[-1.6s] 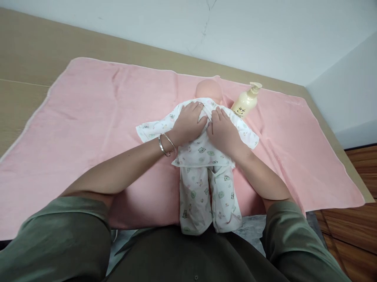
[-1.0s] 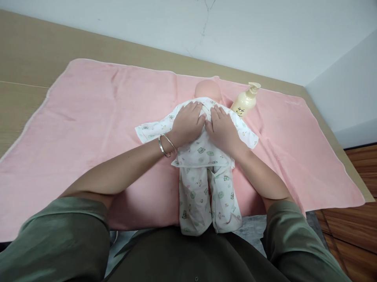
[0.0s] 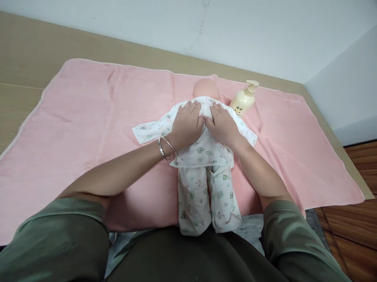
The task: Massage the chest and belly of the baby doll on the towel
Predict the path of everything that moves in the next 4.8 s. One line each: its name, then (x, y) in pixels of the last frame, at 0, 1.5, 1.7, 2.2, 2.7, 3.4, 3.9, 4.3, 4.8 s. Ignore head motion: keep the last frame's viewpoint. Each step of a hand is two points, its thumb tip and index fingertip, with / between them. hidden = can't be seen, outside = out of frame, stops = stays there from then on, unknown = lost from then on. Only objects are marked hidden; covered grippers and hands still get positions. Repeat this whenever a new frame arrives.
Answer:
left hand: (201, 115)/(201, 105) (202, 115)/(202, 104) (205, 123)/(205, 111) (204, 116)/(202, 106) (204, 119)/(204, 108) (202, 119)/(201, 108) (202, 120)/(202, 107) (213, 103)/(218, 97) (227, 64)/(239, 74)
right hand: (206, 117)/(207, 108) (207, 116)/(208, 113) (208, 112)/(211, 106) (208, 118)/(208, 114) (210, 114)/(209, 102) (208, 118)/(203, 105) (206, 118)/(203, 106) (211, 109)/(204, 99) (245, 84)/(253, 62)

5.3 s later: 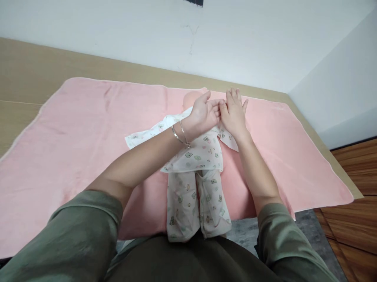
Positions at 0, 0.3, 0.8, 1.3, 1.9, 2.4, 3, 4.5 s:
left hand: (213, 90)/(226, 100) (194, 102)/(226, 106) (188, 139)/(211, 129) unknown
right hand: (220, 99)/(220, 90) (188, 124)/(193, 101) (190, 142)/(179, 112) (167, 176)/(173, 122) (195, 126)/(192, 113) (193, 133)/(191, 120) (193, 130)/(189, 119) (197, 124)/(200, 113)

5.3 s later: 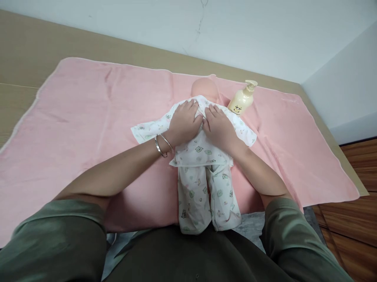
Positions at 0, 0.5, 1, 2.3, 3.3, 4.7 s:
left hand: (200, 115)/(200, 104) (200, 116)/(200, 104) (201, 115)/(200, 103) (202, 119)/(202, 106) (204, 123)/(204, 109) (200, 118)/(200, 105)
right hand: (204, 119)/(204, 108) (205, 117)/(206, 104) (204, 118)/(203, 105) (206, 118)/(205, 105) (207, 116)/(207, 105) (207, 120)/(208, 118)

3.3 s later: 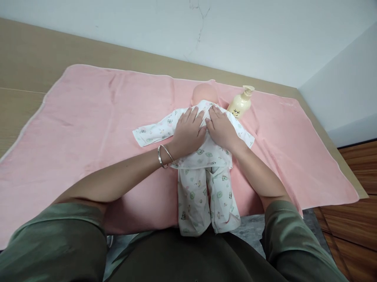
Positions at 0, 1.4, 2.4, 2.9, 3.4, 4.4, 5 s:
right hand: (207, 120)/(207, 109) (207, 123)/(208, 122) (208, 121)/(206, 125) (208, 120)/(208, 110) stops

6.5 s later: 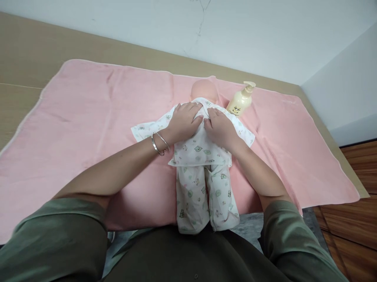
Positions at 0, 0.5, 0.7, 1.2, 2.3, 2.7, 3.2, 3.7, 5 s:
right hand: (206, 119)/(205, 112) (207, 115)/(207, 109) (207, 116)/(206, 116) (207, 116)/(205, 111) (206, 116)/(208, 103) (206, 116)/(207, 103) (207, 115)/(206, 105) (207, 115)/(205, 105) (207, 120)/(207, 109)

